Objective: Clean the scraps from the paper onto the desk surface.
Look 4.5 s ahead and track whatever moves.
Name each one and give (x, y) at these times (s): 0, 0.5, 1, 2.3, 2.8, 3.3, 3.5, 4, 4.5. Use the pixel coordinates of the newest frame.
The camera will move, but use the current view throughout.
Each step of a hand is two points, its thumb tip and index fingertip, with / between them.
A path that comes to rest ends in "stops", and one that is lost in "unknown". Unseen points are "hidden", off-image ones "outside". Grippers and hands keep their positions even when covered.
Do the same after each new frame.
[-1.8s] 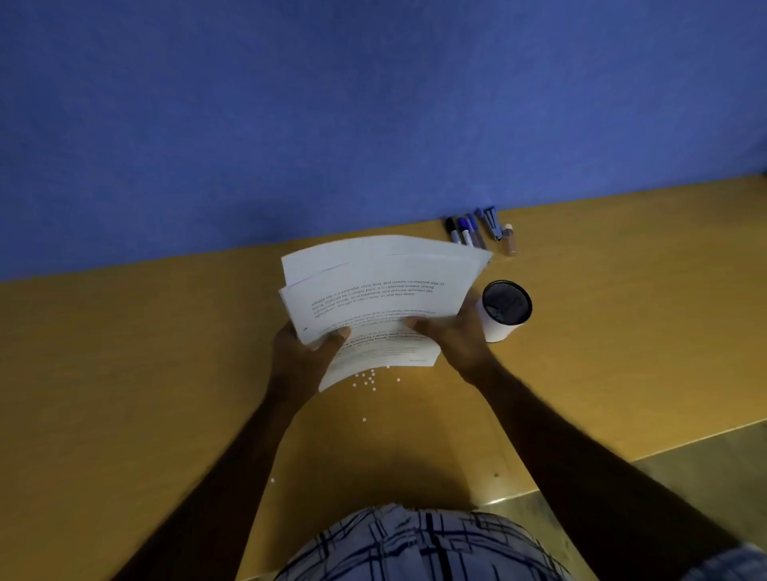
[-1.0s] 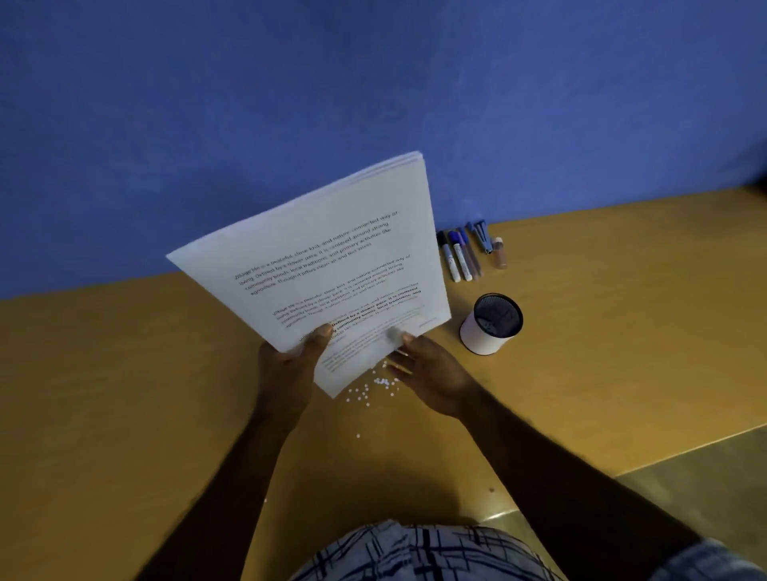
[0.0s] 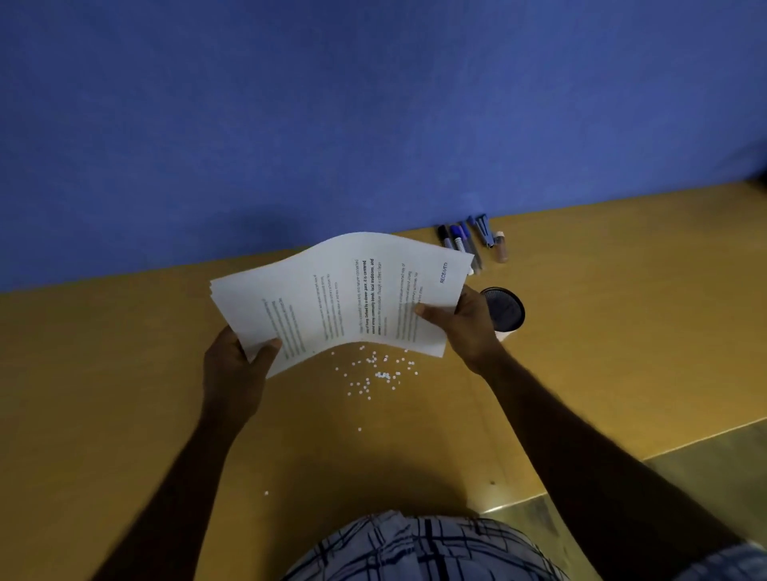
stack of printed white paper sheets: (345, 295) (356, 315) (356, 318) (288, 355) (227, 378) (216, 382) stops
left hand: (276, 343)/(263, 326) (299, 347)/(279, 331) (289, 338)/(270, 324) (236, 381)/(239, 386) (160, 392)/(161, 394) (152, 396)/(149, 392) (152, 397)/(152, 393) (153, 410)/(144, 411) (221, 477)/(218, 454)
right hand: (417, 309)/(418, 287) (415, 313)/(417, 298) (422, 312)/(422, 301) (369, 362)/(360, 360) (281, 416)/(279, 413) (272, 426)/(287, 401) (272, 429)/(286, 401) (281, 436)/(293, 418) (297, 494)/(286, 457)

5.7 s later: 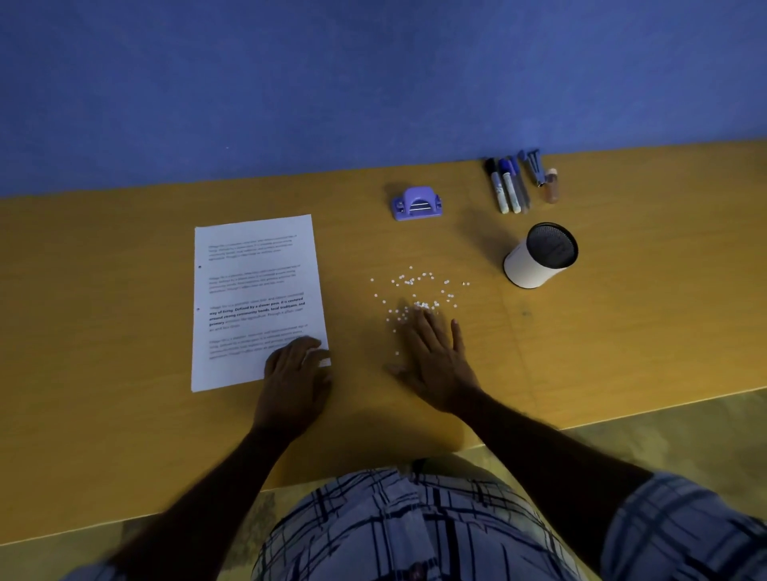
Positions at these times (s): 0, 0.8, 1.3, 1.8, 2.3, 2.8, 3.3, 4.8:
small white paper scraps: (416, 300) (401, 302) (411, 308) (401, 323) (400, 325) (412, 317) (405, 328) (402, 335)
left hand: (326, 374)/(323, 358) (378, 306)/(363, 263) (412, 327)/(391, 277) (405, 342)/(385, 285) (393, 343)/(382, 287) (411, 358)/(398, 299) (400, 361)/(381, 304) (404, 375)/(384, 315)
right hand: (393, 365)/(405, 317) (409, 328)/(421, 286) (420, 291)/(429, 251) (413, 326)/(402, 288) (407, 340)/(399, 288) (428, 332)/(442, 281) (415, 372)/(415, 311) (400, 373)/(418, 326)

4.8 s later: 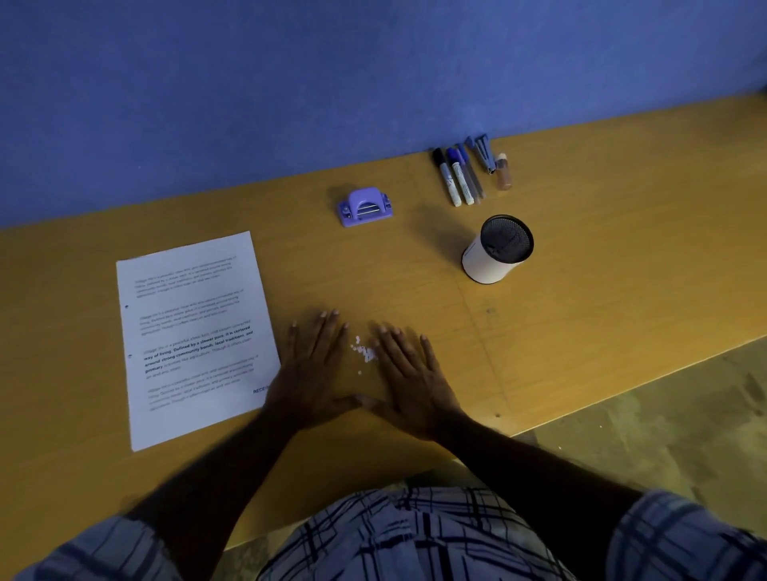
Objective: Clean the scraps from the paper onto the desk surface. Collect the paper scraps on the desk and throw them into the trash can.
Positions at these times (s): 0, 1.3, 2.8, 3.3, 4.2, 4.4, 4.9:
small white paper scraps: (364, 351) (370, 351) (363, 348) (404, 322) (502, 229) (371, 356) (371, 356)
left hand: (368, 397)/(342, 333) (357, 398)/(336, 339) (359, 377)/(341, 333) (384, 356)/(362, 314) (453, 318)/(428, 273) (448, 313)/(422, 272) (394, 322)/(367, 294)
right hand: (364, 396)/(379, 341) (372, 360)/(387, 322) (372, 362)/(361, 351) (409, 325)/(404, 315) (524, 227)/(516, 218) (527, 229)/(518, 226) (525, 230)/(516, 226)

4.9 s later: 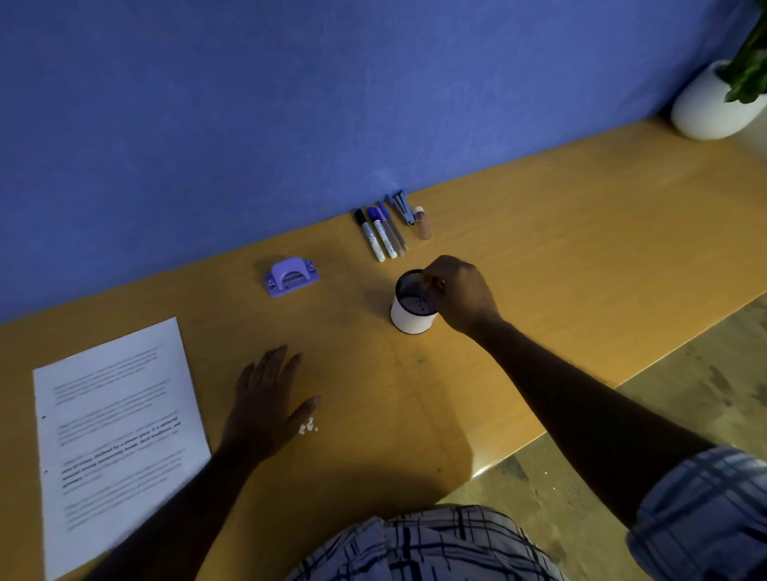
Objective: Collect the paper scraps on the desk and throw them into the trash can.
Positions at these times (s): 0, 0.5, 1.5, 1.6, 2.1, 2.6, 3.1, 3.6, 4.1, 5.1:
left hand: (318, 392)/(297, 363) (273, 434)/(253, 401) (300, 435)/(300, 417) (302, 427)/(301, 417) (302, 424)/(302, 421) (303, 422)/(297, 422) (299, 385)/(311, 388) (393, 305)/(396, 301) (406, 278)/(420, 270) (390, 290)/(400, 267)
right hand: (432, 285)/(423, 282) (364, 357)/(357, 354) (319, 438)/(316, 409) (318, 435)/(312, 410) (315, 427)/(312, 416) (315, 422)/(318, 416) (336, 382)/(328, 392) (413, 307)/(408, 309) (440, 280)/(426, 274) (441, 292)/(431, 277)

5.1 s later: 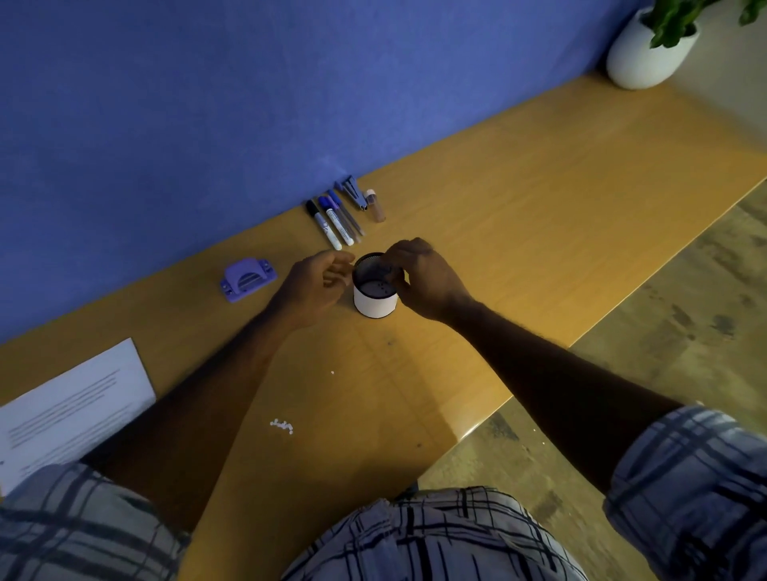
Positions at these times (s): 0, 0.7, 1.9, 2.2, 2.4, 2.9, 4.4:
left hand: (343, 280)/(351, 255) (274, 424)/(262, 390) (289, 413)/(277, 388) (306, 392)/(297, 369) (310, 385)/(301, 362) (276, 406)/(265, 383) (281, 434)/(277, 413)
right hand: (394, 274)/(382, 261) (346, 403)/(335, 364) (363, 321)/(354, 323) (386, 270)/(385, 275) (395, 267)/(389, 265) (363, 317)/(358, 313) (303, 434)/(299, 405)

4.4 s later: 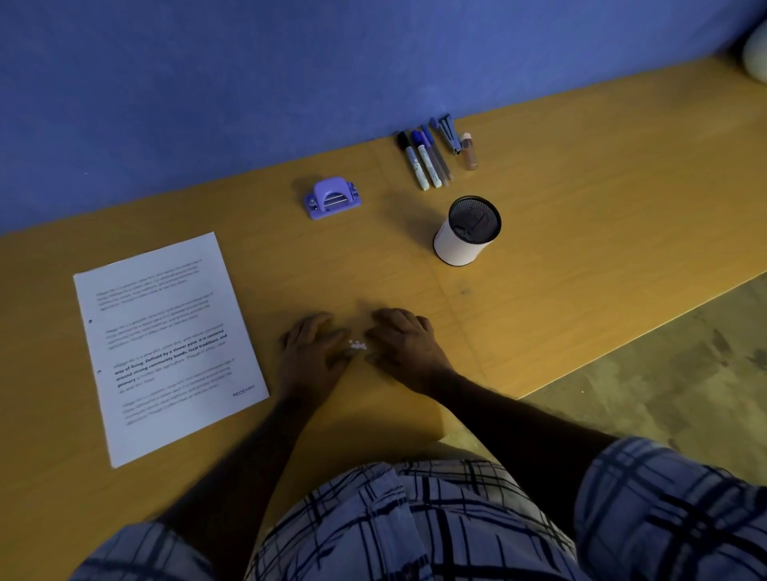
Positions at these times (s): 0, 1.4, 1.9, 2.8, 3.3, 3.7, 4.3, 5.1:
small white paper scraps: (357, 345) (357, 342) (406, 266) (483, 203) hidden hidden hidden hidden
left hand: (350, 353)/(345, 334) (350, 344)/(346, 341) (402, 263)/(410, 264) (470, 206)/(474, 198) (464, 201)/(474, 192) (406, 252)/(412, 240) (339, 355)/(345, 330) (349, 338)/(347, 323)
right hand: (371, 358)/(369, 331) (361, 339)/(365, 337) (415, 263)/(408, 271) (493, 206)/(486, 199) (513, 209)/(496, 197) (492, 226)/(482, 219) (398, 329)/(390, 314) (398, 346)/(389, 321)

